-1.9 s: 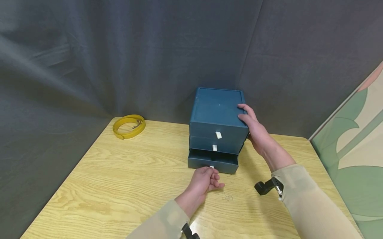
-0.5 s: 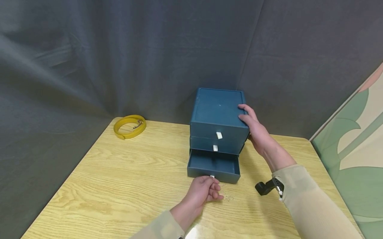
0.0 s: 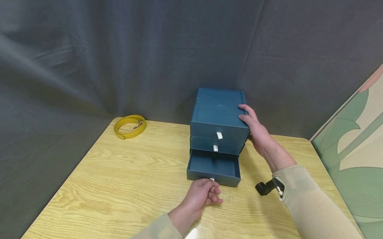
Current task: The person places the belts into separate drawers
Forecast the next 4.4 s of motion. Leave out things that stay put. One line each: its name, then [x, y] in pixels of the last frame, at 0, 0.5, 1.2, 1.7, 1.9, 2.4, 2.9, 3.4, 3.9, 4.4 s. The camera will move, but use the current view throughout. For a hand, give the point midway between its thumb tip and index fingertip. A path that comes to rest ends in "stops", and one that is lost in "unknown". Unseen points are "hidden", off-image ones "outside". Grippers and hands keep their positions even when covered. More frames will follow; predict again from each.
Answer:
blue plastic drawer with white pull tab: [214, 168] [215, 169] [215, 172] [214, 173] [214, 174] [214, 176] stops
left hand: [221, 185] [223, 188] [223, 194] [223, 197] [222, 198] [222, 201] [223, 203] stops

